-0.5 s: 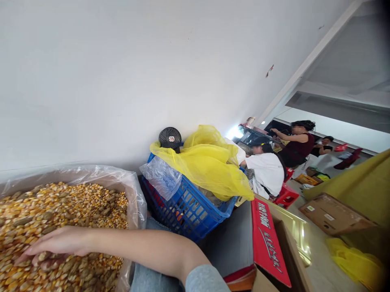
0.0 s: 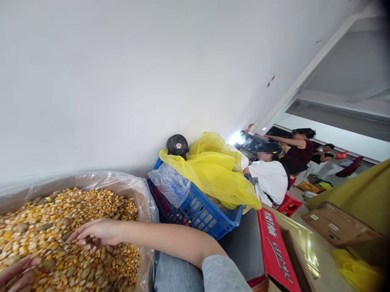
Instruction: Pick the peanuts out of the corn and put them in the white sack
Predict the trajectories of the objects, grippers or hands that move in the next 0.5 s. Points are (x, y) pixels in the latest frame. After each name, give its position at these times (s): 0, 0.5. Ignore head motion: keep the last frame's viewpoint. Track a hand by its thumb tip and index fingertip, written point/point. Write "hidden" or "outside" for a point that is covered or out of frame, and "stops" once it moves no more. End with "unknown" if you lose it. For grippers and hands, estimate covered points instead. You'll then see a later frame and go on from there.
handful of peanuts: (91, 242) (118, 229)
right hand: (75, 243)/(69, 245) (112, 223)/(102, 223)

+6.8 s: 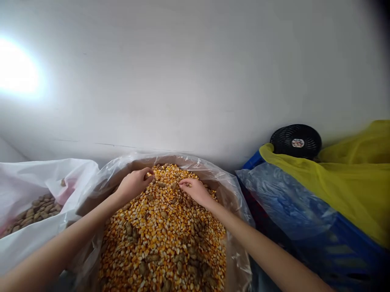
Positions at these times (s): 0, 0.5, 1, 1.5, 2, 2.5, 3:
handful of peanuts: (148, 175) (161, 185) (142, 169) (144, 166) (145, 164) (146, 161) (139, 168)
handful of peanuts: (183, 196) (177, 189) (193, 181) (184, 173) (181, 176) (190, 170) (182, 185)
left hand: (154, 176)/(153, 176) (165, 187)/(163, 186) (148, 161)/(148, 165) (162, 161)/(159, 169) (167, 166)/(165, 166) (150, 155)/(149, 163) (142, 159)/(143, 167)
right hand: (181, 186)/(178, 185) (172, 190)/(172, 186) (192, 168)/(189, 174) (181, 176)/(177, 172) (177, 176)/(176, 176) (189, 163)/(186, 163) (176, 174)/(178, 181)

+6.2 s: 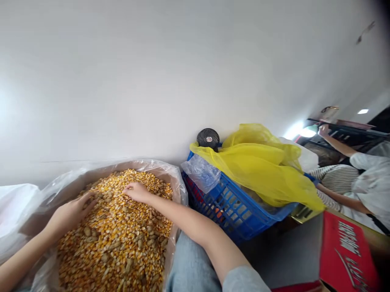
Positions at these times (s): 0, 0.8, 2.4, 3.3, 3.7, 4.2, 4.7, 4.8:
handful of peanuts: hidden (106, 198) hidden hidden hidden hidden hidden (72, 208)
left hand: (95, 200)/(95, 195) (106, 201)/(104, 201) unknown
right hand: (123, 193)/(124, 193) (119, 213)/(126, 210) (108, 187)/(107, 186) (135, 198)/(134, 197) (145, 179)/(150, 187) (146, 194)/(148, 195) (141, 189)/(143, 193) (141, 196)/(141, 196)

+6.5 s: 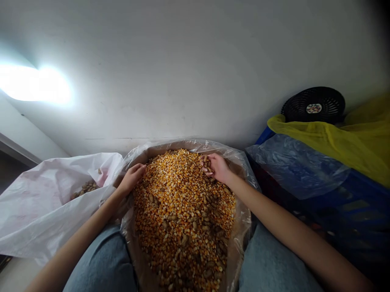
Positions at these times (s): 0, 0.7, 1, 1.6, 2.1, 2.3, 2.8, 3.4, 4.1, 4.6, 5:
handful of peanuts: hidden (131, 178) (126, 176) (137, 186) (146, 194) (147, 192) (125, 174) (144, 194) (150, 200) (145, 200) hidden
left hand: (146, 168)/(145, 173) (136, 168)/(134, 174) (129, 167)/(131, 166) (149, 181)/(146, 185) (151, 203)/(156, 198) (152, 197)/(154, 194) (126, 165)/(129, 170) (153, 197)/(156, 194) (156, 205)/(160, 202) (152, 205)/(156, 203) (148, 210)/(152, 208)
right hand: (207, 156)/(203, 159) (201, 161)/(203, 161) (209, 154)/(208, 151) (200, 178)/(205, 181) (201, 173)/(205, 178) (208, 159)/(204, 163) (213, 183)/(212, 182) (208, 158)/(207, 162) (208, 181)/(207, 180) (206, 179)/(207, 179) (202, 174)/(204, 175)

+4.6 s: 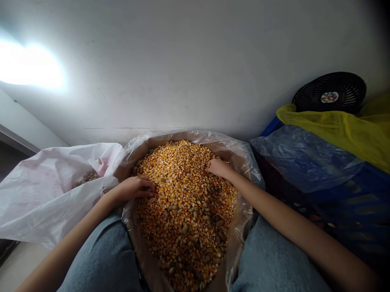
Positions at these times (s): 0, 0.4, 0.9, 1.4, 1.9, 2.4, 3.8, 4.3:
handful of peanuts: (146, 190) hidden hidden hidden (64, 168) hidden hidden hidden
left hand: (154, 195)/(157, 193) (149, 200)/(154, 197) (148, 192)/(150, 191) (150, 201)/(155, 199) (74, 155)/(80, 154) (103, 165)/(105, 155) (171, 160)/(168, 157) (177, 145)/(177, 143)
right hand: (208, 170)/(209, 171) (204, 165)/(206, 166) (201, 164)/(204, 166) (199, 164)/(202, 166) (171, 131)/(170, 132) (138, 152)/(139, 154) unknown

